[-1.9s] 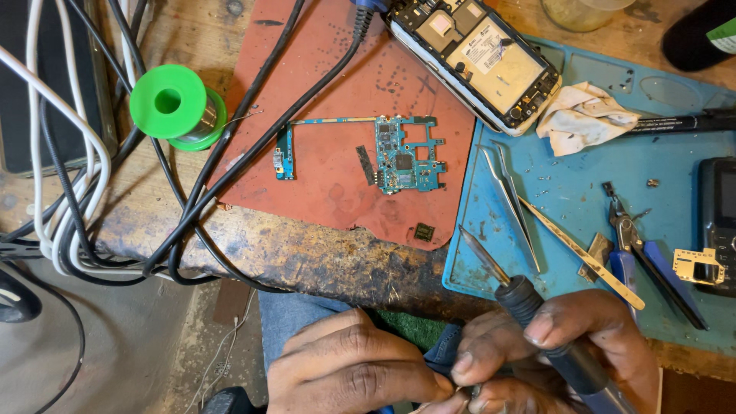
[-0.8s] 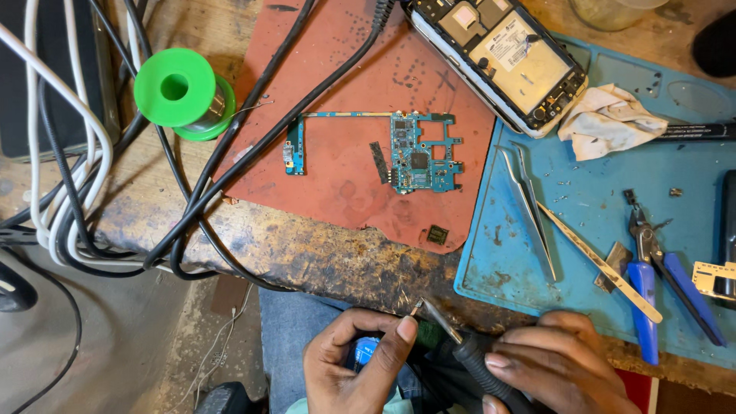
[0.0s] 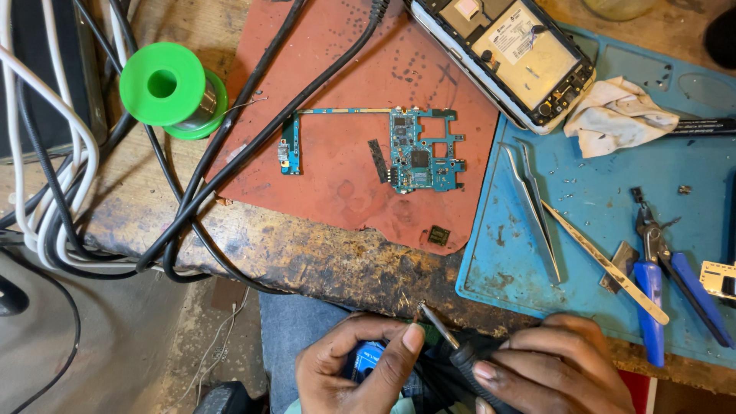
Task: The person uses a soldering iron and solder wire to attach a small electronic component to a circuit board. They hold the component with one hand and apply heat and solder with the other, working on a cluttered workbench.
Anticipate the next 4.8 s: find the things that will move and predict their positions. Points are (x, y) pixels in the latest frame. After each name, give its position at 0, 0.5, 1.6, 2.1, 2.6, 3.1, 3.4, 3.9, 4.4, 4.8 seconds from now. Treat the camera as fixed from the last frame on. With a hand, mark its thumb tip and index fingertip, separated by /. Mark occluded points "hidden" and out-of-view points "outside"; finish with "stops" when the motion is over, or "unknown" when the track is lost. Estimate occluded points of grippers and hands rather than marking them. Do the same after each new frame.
soldering iron with dark handle: (474, 367) (474, 362) (522, 334) (501, 321) (483, 317) (492, 311) stops
blue spool of copper desoldering wick: (369, 358) (367, 350) (379, 335) (392, 312) (395, 309) (392, 313) (392, 318) stops
left hand: (412, 338)/(407, 339) (405, 333)/(400, 339) (421, 317)/(415, 306) (424, 270)/(407, 256) (425, 272)/(409, 258) (422, 272)/(407, 253) (422, 276)/(410, 259) (422, 278)/(411, 267) (426, 277)/(416, 267) (425, 277)/(409, 267)
right hand: (473, 391)/(481, 360) (475, 385)/(490, 359) (519, 354)/(534, 319) (492, 339)/(517, 303) (482, 327)/(502, 293) (488, 313)/(501, 281) (483, 318)/(503, 285) (481, 317)/(499, 283) (487, 321)/(506, 282) (486, 328)/(505, 289)

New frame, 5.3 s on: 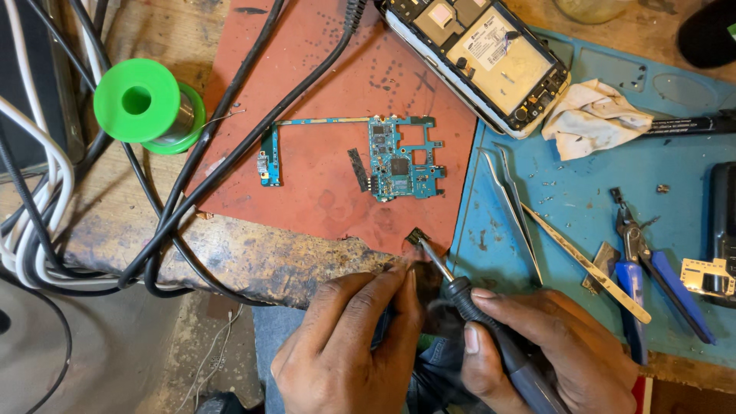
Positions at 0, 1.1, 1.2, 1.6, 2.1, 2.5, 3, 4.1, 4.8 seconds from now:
soldering iron with dark handle: (474, 312) (486, 320) (483, 318) (476, 317) (464, 323) stops
blue spool of copper desoldering wick: (381, 325) (390, 319) (391, 319) (388, 322) (373, 330) (368, 325) hidden (370, 316) (369, 314)
left hand: (407, 276)/(392, 270) (413, 274)/(399, 262) (416, 275)/(403, 264) (415, 282)/(402, 264) (399, 286)/(387, 264) (396, 294)/(380, 270) (403, 285)/(398, 266) (390, 278)/(386, 269) (395, 275)/(387, 268)
right hand: (466, 323)/(485, 285) (487, 331)/(506, 295) (476, 336)/(498, 294) (473, 324)/(485, 290) (454, 328)/(473, 301) stops

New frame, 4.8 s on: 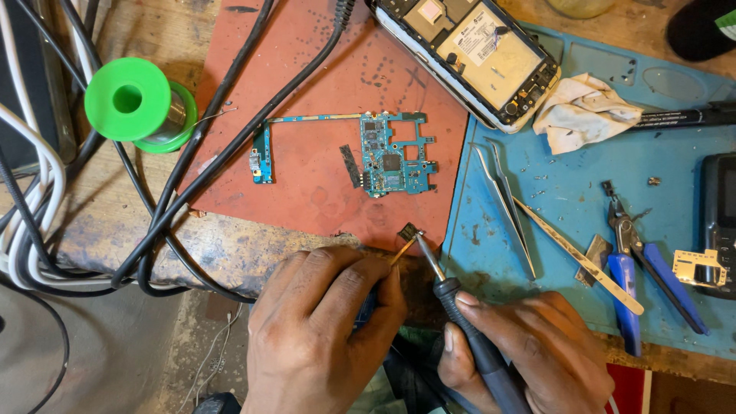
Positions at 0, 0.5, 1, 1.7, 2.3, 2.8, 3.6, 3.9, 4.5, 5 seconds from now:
right hand: (453, 325)/(469, 296) (448, 326)/(465, 295) (445, 320)/(459, 288) (450, 319)/(468, 282) (445, 322)/(464, 277) (449, 324)/(465, 282) (450, 316)/(466, 278) (442, 317)/(458, 276) (448, 321)/(467, 280) (453, 316)/(469, 279)

